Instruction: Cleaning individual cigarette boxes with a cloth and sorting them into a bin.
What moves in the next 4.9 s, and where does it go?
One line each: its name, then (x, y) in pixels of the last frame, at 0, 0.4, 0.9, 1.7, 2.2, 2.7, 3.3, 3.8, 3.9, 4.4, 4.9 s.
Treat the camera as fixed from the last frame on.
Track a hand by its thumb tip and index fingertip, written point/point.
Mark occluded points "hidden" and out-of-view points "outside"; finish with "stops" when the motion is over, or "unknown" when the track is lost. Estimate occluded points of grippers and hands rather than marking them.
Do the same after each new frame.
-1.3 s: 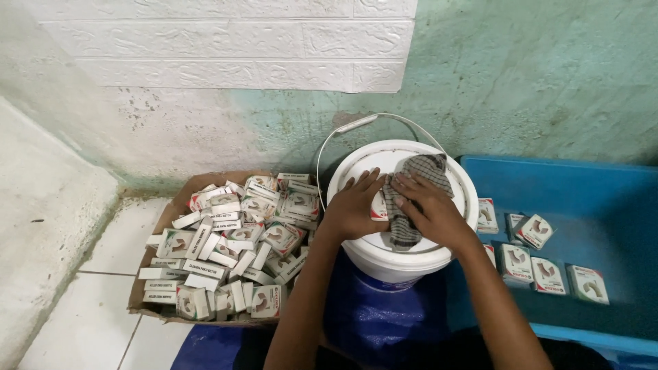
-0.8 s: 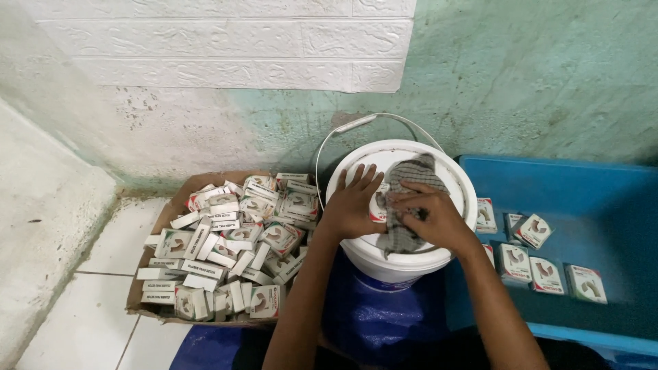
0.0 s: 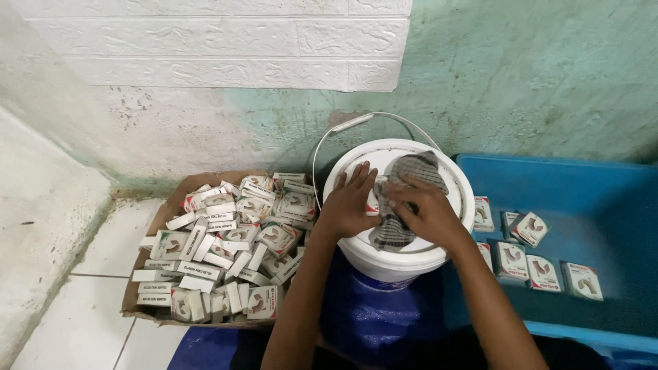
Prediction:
grey checkered cloth: (405, 198) (405, 201) (407, 202) (401, 202) (400, 200) (399, 197) (399, 201) (397, 209) (397, 208) (393, 213) (399, 225)
small white and red cigarette box: (371, 200) (370, 201) (371, 201) (371, 201) (370, 203) (366, 204) (369, 206) (372, 219) (371, 219) (372, 213) (373, 212)
left hand: (379, 220)/(375, 169) (376, 219)/(377, 172) (382, 219)/(378, 173) (374, 219)/(379, 172) (369, 218)/(380, 171) (361, 216)/(378, 172) (366, 221)/(379, 177) (373, 233)/(379, 187) (372, 235)/(379, 188) (377, 232)/(374, 186) (388, 231)/(376, 184)
right hand: (393, 205)/(387, 199) (391, 210)/(386, 204) (399, 205)/(389, 203) (392, 211)/(386, 207) (392, 199)/(387, 200) (381, 207)/(383, 183) (388, 211)/(383, 202) (389, 223)/(383, 212) (386, 219)/(382, 200) (384, 215)/(385, 196) (390, 211)/(390, 203)

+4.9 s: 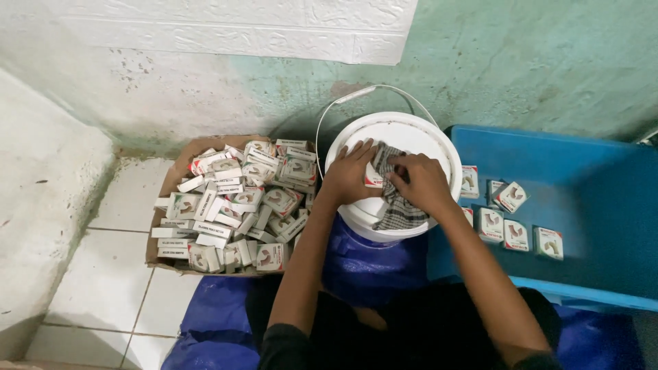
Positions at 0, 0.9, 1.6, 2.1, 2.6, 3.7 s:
right hand: (389, 174)/(390, 166) (390, 173)/(380, 159) (387, 177)/(382, 164) (386, 172)/(381, 158) (384, 175)/(381, 169) (385, 172)/(378, 161)

